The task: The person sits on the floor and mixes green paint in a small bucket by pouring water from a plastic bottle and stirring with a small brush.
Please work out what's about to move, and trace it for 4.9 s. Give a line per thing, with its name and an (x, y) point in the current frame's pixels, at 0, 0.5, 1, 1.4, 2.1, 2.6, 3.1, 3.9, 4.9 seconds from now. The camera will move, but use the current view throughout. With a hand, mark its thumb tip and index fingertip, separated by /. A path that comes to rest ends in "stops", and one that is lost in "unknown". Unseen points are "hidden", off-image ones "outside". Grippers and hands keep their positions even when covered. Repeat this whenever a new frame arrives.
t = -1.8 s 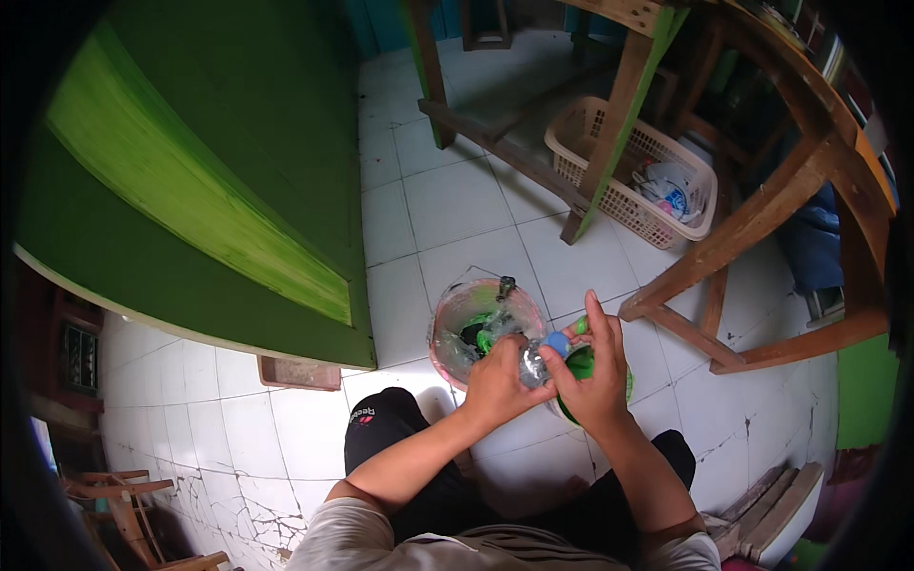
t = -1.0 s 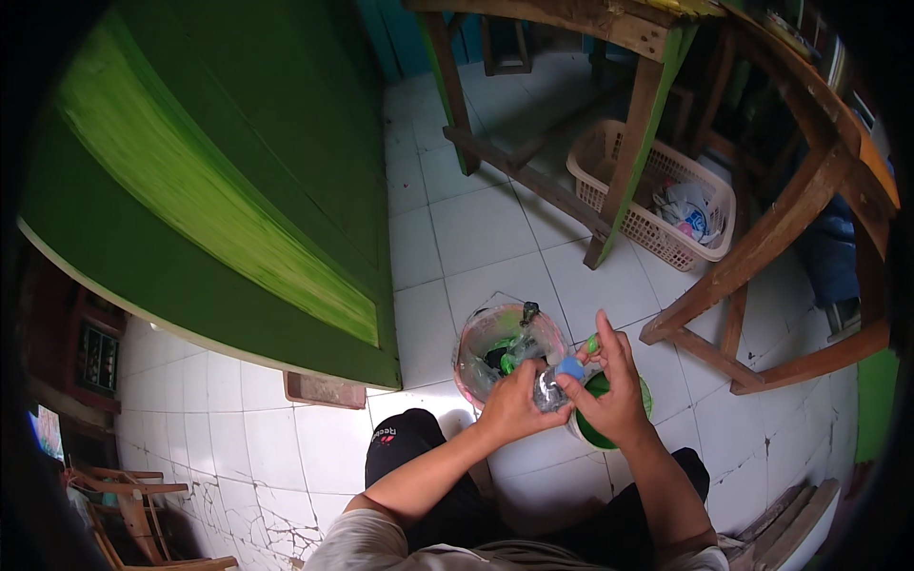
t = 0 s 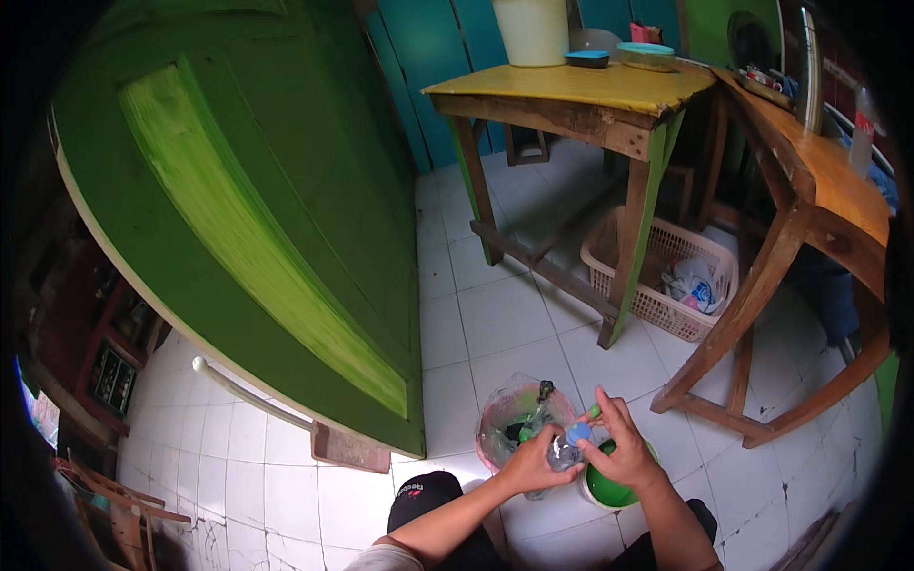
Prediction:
clear plastic water bottle: (564, 451) (573, 474) (580, 494) (579, 501) (584, 500) (578, 501) stops
blue bottle cap: (580, 434) (702, 413) (687, 497) (680, 493) hidden hidden hidden hidden hidden
left hand: (579, 468)/(562, 435) (582, 495)/(578, 456) (586, 519)/(587, 478) (591, 523)/(588, 487) (611, 507)/(597, 478) (607, 507)/(589, 481) stops
right hand: (581, 445)/(600, 388) (696, 428)/(726, 372) (679, 500)/(701, 473) (682, 491)/(700, 465) (630, 471)/(629, 458) (623, 475)/(617, 468) (621, 480)/(615, 472) (620, 482)/(613, 475) (620, 470)/(618, 467)

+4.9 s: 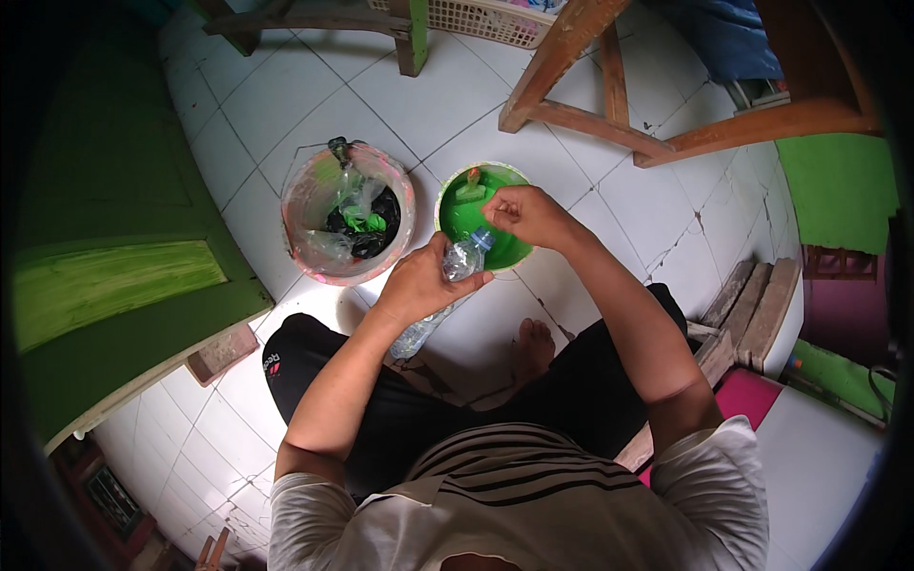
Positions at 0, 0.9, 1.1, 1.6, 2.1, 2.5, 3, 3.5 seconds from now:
clear plastic water bottle: (448, 280) (451, 280) (450, 280) (453, 278) (452, 276) (451, 271) (381, 266) (279, 179)
left hand: (488, 280)/(448, 247) (493, 277)/(448, 247) (492, 277)/(447, 245) (492, 275)/(448, 250) (486, 289)/(450, 249) (478, 295)/(443, 244) (415, 290)/(367, 235) (283, 163)/(238, 128)
right hand: (489, 218)/(486, 215) (493, 229)/(482, 224) (492, 230)/(483, 227) (490, 219)/(490, 218) (486, 221)/(496, 216) (502, 211)/(511, 214) (524, 213)/(516, 203) (568, 232)/(583, 218)

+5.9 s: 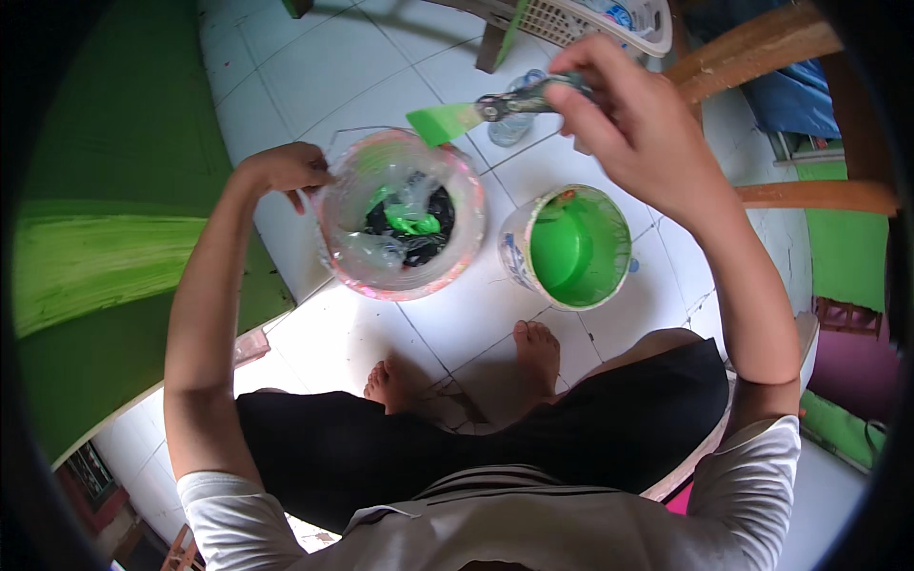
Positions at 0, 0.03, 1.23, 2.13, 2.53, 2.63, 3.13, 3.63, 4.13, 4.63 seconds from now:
paint scraper with dark handle: (497, 107) (517, 110) (595, 235) (547, 247) (547, 242) (566, 239) (575, 226) (574, 206) (547, 223) (546, 248)
small white bucket of green paint: (570, 247) (570, 247) (564, 239) (557, 220) stops
pink bucket with plastic bags: (400, 214) (397, 213) (387, 198) stops
left hand: (336, 177)/(321, 182) (333, 177)/(317, 183) (557, 191)/(551, 180) (537, 176)/(537, 159) (537, 174)/(531, 164) (537, 176)/(532, 164) (536, 175)/(535, 160) stops
right hand: (557, 100)/(561, 79) (587, 109)/(591, 88) (604, 240)/(612, 228) (563, 262)/(559, 250) (561, 260)/(560, 243) (571, 255)/(575, 240) (577, 242)/(581, 230) (573, 231)/(577, 215) (563, 252)/(554, 232) (570, 265)/(556, 248)

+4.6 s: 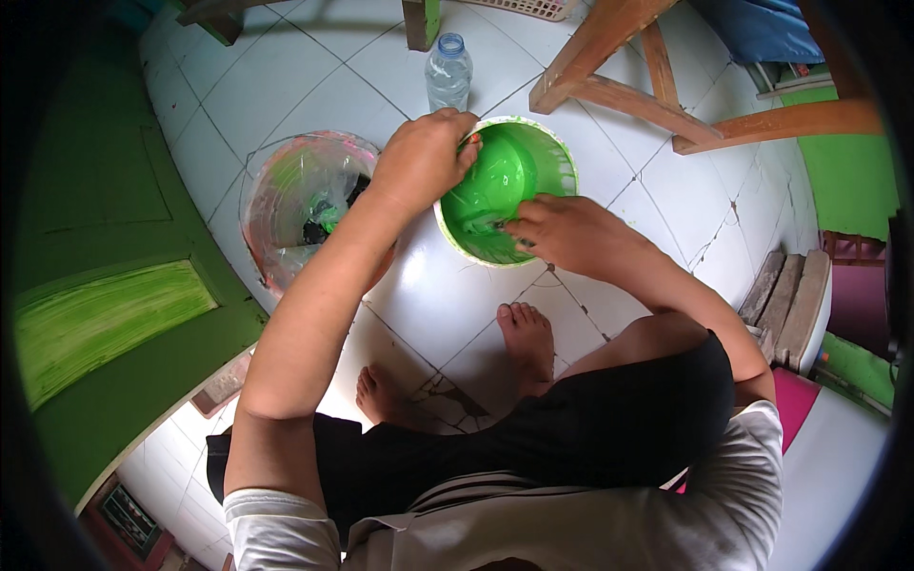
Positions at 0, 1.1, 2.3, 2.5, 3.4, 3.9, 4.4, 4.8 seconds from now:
paint scraper with dark handle: (500, 224) (534, 188) (529, 203) (506, 218) (524, 188) (503, 187) (513, 209) (519, 199)
small white bucket of green paint: (504, 191) (513, 186) (515, 186) (514, 186) (512, 180) (511, 179) (508, 172) (505, 172)
left hand: (473, 147)/(472, 128) (477, 148)/(467, 139) (476, 148)/(468, 138) (475, 148)/(468, 135) (471, 146)/(462, 135) (469, 144)/(460, 134) (464, 143)/(448, 140) (468, 141)/(435, 135)
right hand: (531, 239)/(513, 222) (541, 207)/(547, 193) (536, 216)/(541, 202) (526, 233)/(526, 216) (531, 212)/(535, 196) (514, 209)/(517, 192) (524, 211)/(529, 200) (529, 208)/(534, 196)

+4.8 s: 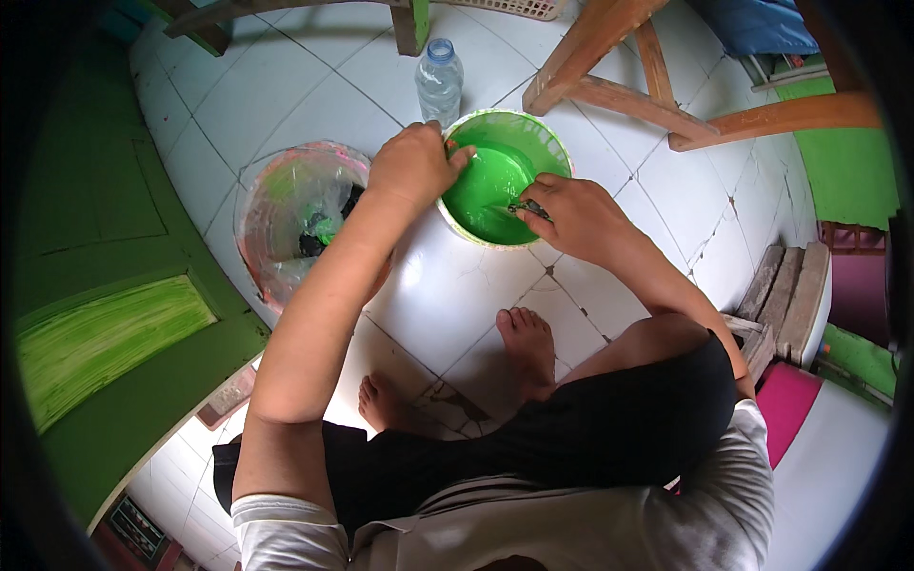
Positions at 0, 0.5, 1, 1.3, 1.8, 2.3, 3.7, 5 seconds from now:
clear plastic water bottle: (438, 84) (442, 75) (427, 74) (420, 75) (408, 87) (409, 97) (406, 91) (405, 90)
paint scraper with dark handle: (517, 204) (537, 184) (538, 178) (534, 178) (539, 172) (541, 161) (510, 186) (526, 168)
left hand: (464, 147)/(431, 141) (467, 105)/(426, 52) (436, 93)/(419, 46) (417, 102)/(446, 52) (422, 110)/(474, 84) (439, 126)/(484, 98) (413, 87)/(392, 51) (465, 148)/(448, 141)
right hand: (527, 213)/(532, 201) (548, 189)/(555, 179) (551, 184)/(557, 175) (549, 181)/(554, 172) (558, 167)/(560, 166) (572, 147)/(567, 152) (518, 196)/(521, 184) (534, 179)/(540, 166)

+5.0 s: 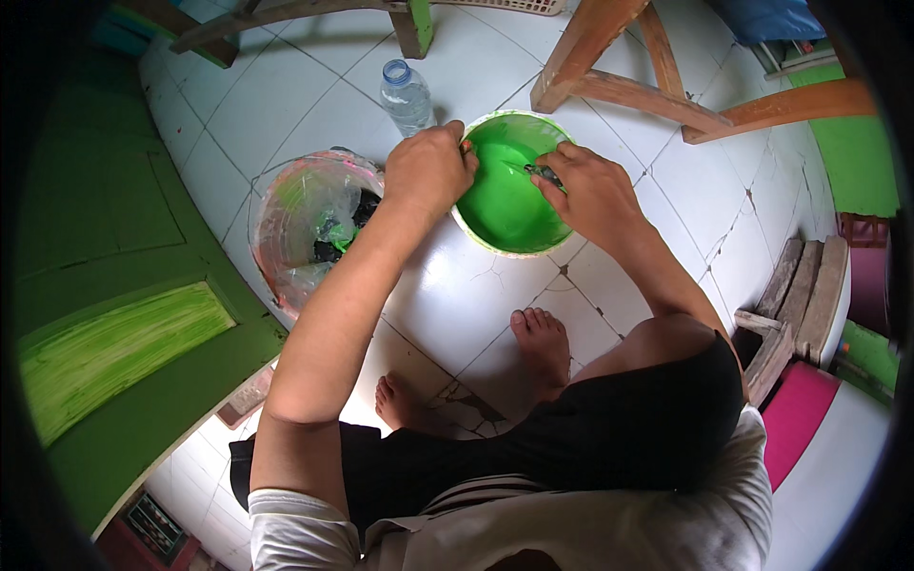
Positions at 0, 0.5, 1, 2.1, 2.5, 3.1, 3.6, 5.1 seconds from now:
paint scraper with dark handle: (531, 170) (512, 175) (524, 171) (524, 196) (533, 160) (523, 156) (510, 160) (544, 156)
left hand: (470, 152)/(452, 145) (463, 145)/(453, 134) (469, 148)/(461, 134) stops
right hand: (539, 181)/(546, 166) (525, 204)/(522, 185) (530, 196)/(532, 181) (536, 207)/(541, 193) (539, 184)/(544, 165) (530, 181)/(530, 159) (524, 193)/(517, 167) (556, 180)/(563, 167)

